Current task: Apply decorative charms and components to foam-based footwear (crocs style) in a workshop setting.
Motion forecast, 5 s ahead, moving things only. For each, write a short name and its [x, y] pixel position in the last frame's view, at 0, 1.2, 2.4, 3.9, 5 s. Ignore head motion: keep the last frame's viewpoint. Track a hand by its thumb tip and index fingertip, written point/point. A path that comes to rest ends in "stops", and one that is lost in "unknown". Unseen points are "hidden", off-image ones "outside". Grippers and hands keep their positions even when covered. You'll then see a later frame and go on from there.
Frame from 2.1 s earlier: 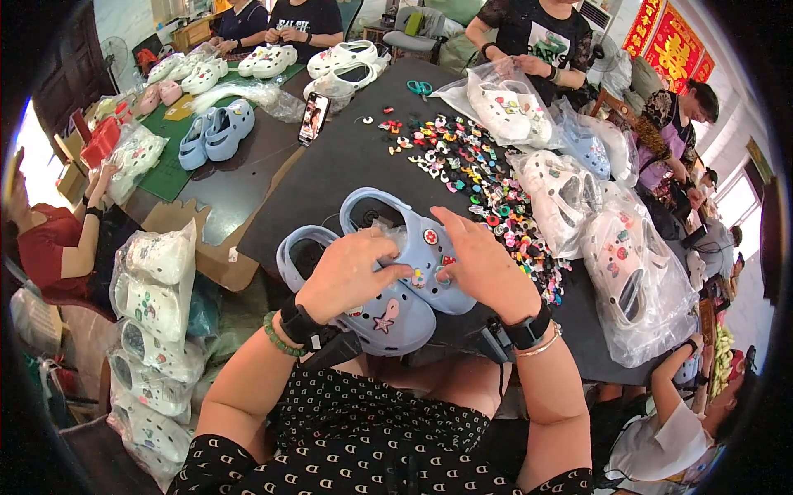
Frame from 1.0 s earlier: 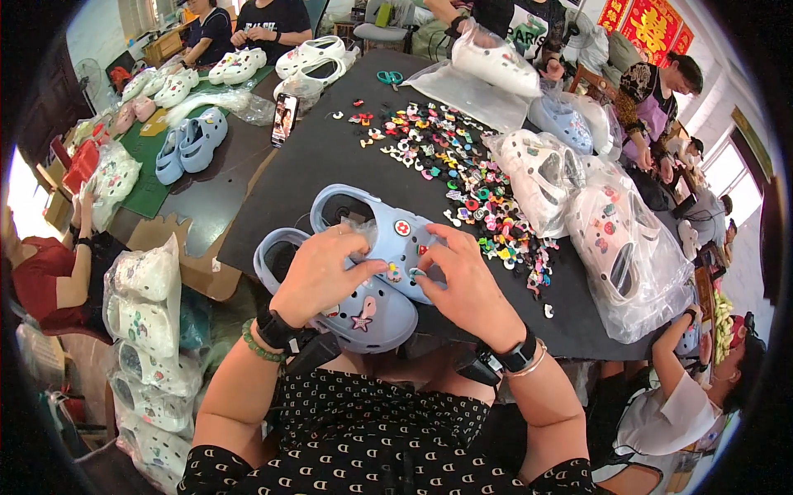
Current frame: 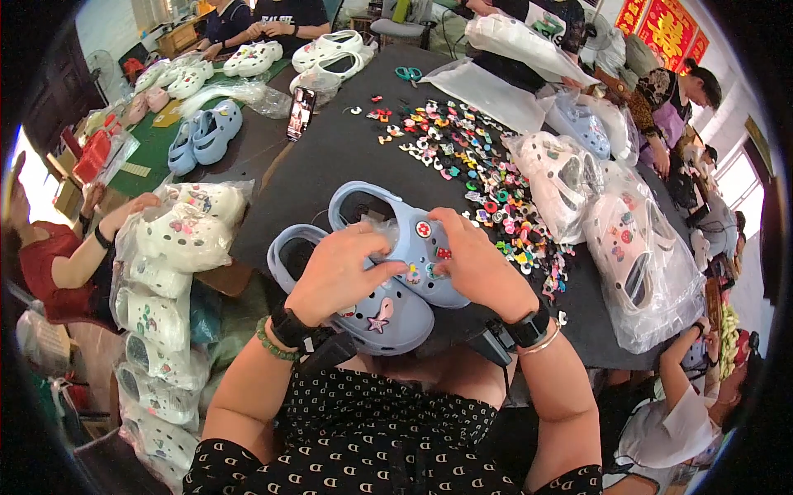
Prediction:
pair of light blue clogs: [378, 270] [227, 168] [162, 131] stops
pair of white clogs with pink and blue charms: [183, 235] hidden [162, 212] [385, 257] [382, 256]
clear plastic bag: [181, 235] hidden [145, 214] [332, 249] [345, 254]
left hand: [401, 272]/[380, 258] [203, 140]/[197, 150] [134, 186]/[128, 191] [193, 193]/[231, 189] [269, 230]/[288, 208]
right hand: [440, 268]/[433, 217] [482, 297]/[487, 283] [473, 292]/[479, 280] [461, 304]/[474, 280] [465, 282]/[466, 281]

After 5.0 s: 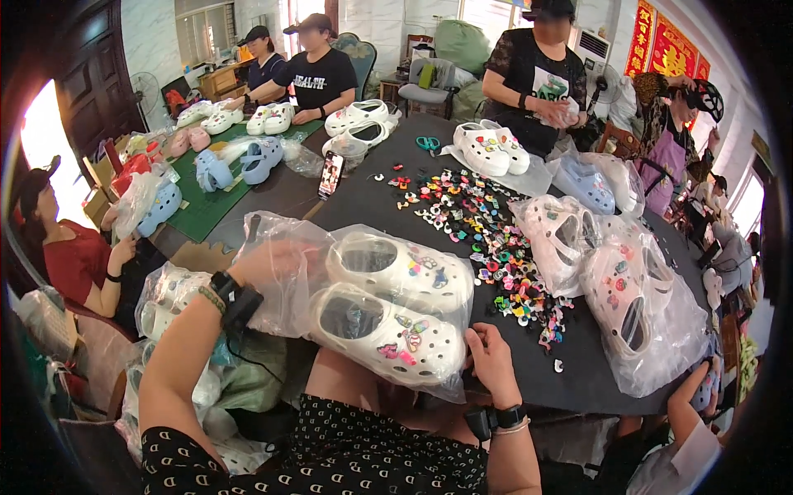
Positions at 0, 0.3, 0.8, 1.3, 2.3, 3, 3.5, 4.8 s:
pair of white clogs with pink and blue charms: [394, 303] [396, 309] [393, 311] [429, 324] [419, 324] [397, 289] [392, 276] [392, 276]
clear plastic bag: [362, 297] [366, 301] [398, 313] [486, 325] [447, 330] [682, 294] [588, 346] [394, 444]
left hand: [300, 272]/[318, 256] [335, 302]/[357, 264] [340, 306]/[355, 287] [368, 307]/[385, 288] [375, 316]/[393, 289] [349, 270]/[350, 257] [356, 292]/[355, 256] [424, 424]/[434, 397]
right hand: [469, 332]/[471, 333] [465, 329]/[464, 333] [511, 323]/[509, 331] [619, 338]/[615, 341] [548, 342]/[551, 344] [694, 417]/[713, 417] [596, 416]/[613, 416] [422, 455]/[409, 448]

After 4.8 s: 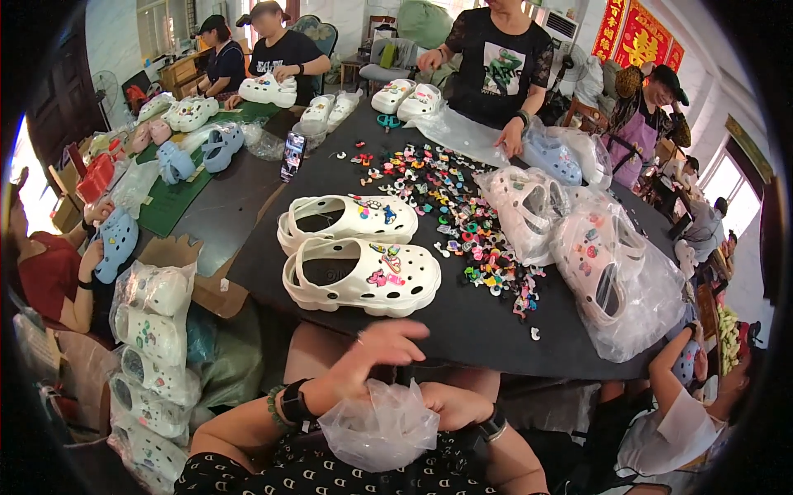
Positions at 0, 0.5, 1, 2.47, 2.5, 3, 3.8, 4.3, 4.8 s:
clear plastic bag: [379, 424] [402, 425] [422, 421] [403, 310] [400, 313] [313, 206] [333, 208] [326, 215] [328, 218]
left hand: [406, 400]/[413, 371] [406, 408]/[422, 396] [419, 415]/[444, 387] [399, 349]/[391, 284] [388, 344]/[389, 286] [297, 211]/[307, 198] [335, 227]/[327, 207] [322, 210]/[317, 221] [312, 226]/[312, 216]
right hand: [409, 433]/[394, 427] [436, 398]/[429, 364] [417, 386]/[400, 357] [447, 405]/[412, 334] [447, 403]/[408, 337] [448, 325]/[451, 310] stops

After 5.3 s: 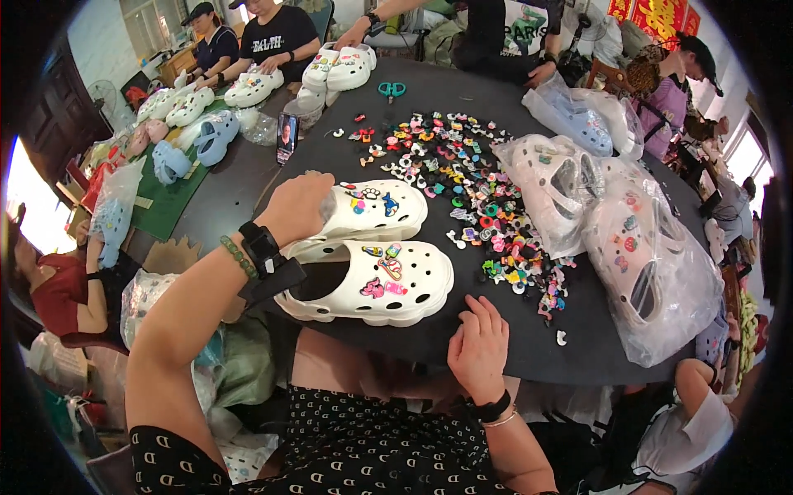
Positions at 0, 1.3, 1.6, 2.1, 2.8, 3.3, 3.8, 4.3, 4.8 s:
pair of white clogs with pink and blue charms: [365, 252] [349, 254] [347, 254] [350, 258] [356, 259] stops
clear plastic bag: [325, 208] [296, 229] stops
small red charm: [390, 267] [394, 273] [394, 274] [417, 257] [422, 310] [416, 308] [420, 308] [442, 320] [427, 352]
left hand: [317, 207]/[322, 191] [382, 261]/[390, 262] [380, 274]/[393, 258] [380, 282]/[390, 260] [378, 280]/[392, 262] [377, 282]/[389, 262] [373, 271]/[389, 260] [319, 266]/[325, 240] [416, 361]/[423, 347]
right hand: [461, 331]/[464, 315] [393, 290]/[420, 258] [383, 292]/[408, 263] [424, 248]/[429, 248] [422, 310]/[414, 286] [405, 305]/[399, 279] [438, 294]/[416, 282] [465, 308]/[439, 297] [451, 327]/[423, 327]

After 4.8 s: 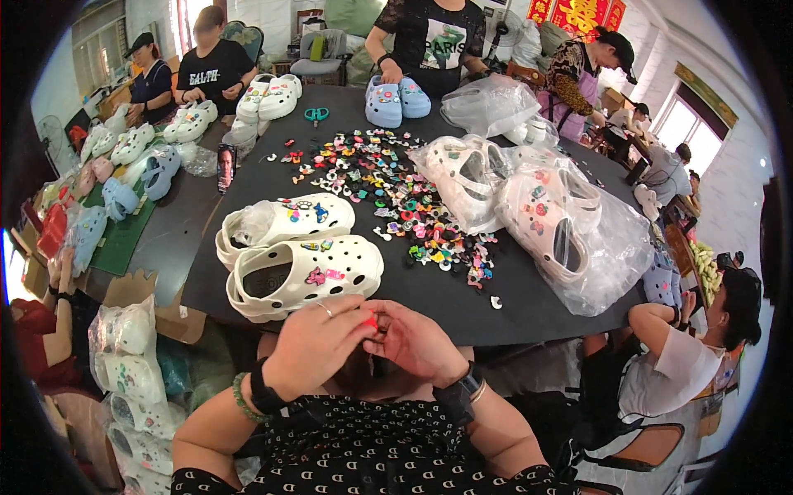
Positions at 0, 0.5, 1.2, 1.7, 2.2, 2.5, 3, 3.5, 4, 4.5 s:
pair of white clogs with pink and blue charms: [301, 256] [301, 256] [301, 255] [296, 257] [300, 255] [269, 270] [142, 218] [138, 230] stops
clear plastic bag: [253, 225] [253, 225] [253, 225] [253, 225] [253, 225] [219, 245] [119, 210] hidden hidden hidden
small red charm: [372, 322] [410, 241] hidden hidden hidden hidden hidden hidden hidden hidden
left hand: [364, 332]/[367, 318] [295, 283]/[287, 265] [311, 255]/[311, 263] [306, 261]/[291, 269] [266, 264]/[255, 234] [242, 286]/[232, 266] [123, 221]/[112, 211] [234, 262]/[228, 243] [276, 275]/[268, 258] [245, 305]/[240, 288]
right hand: [390, 304]/[365, 307] [431, 225]/[419, 223] [417, 250]/[417, 242] [401, 292]/[404, 276] [410, 296]/[412, 283] [415, 298]/[415, 285] [419, 299]/[418, 287] [409, 297]/[410, 284] [470, 299]/[472, 288] [500, 297]/[499, 286]

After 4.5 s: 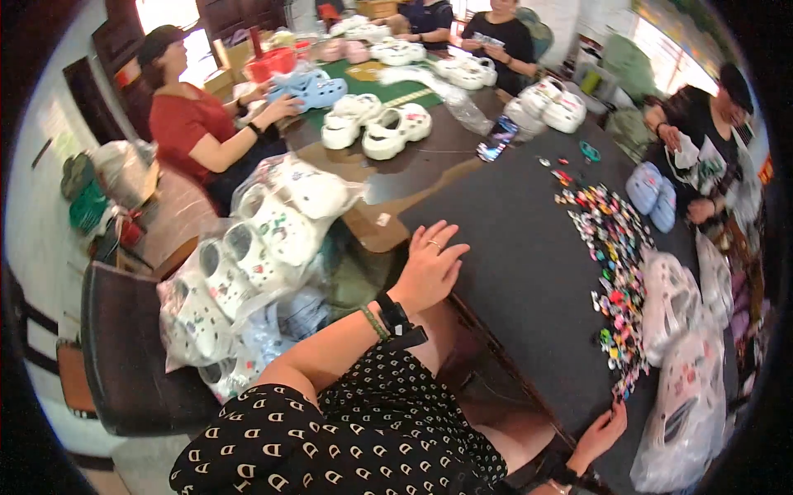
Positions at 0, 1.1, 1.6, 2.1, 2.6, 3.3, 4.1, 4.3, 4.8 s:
bagged white clogs with green charms: [295, 204] [286, 185] [396, 137] [534, 250] [519, 252] [517, 270] [538, 305] stops
left hand: [455, 262]/[465, 246] [288, 211]/[283, 179] [377, 187]/[373, 143] [520, 314]/[541, 295] [468, 282]/[465, 232] [483, 358]/[492, 318] [489, 272]/[499, 254] [499, 270]/[510, 257] [498, 281]/[536, 249]
right hand: [612, 415]/[618, 406] [601, 413]/[609, 407] [600, 410]/[608, 404] [600, 409]/[608, 403] [581, 396]/[595, 383] [527, 355]/[533, 346] [571, 386]/[574, 381] [570, 387]/[573, 379] [577, 372]/[583, 362]

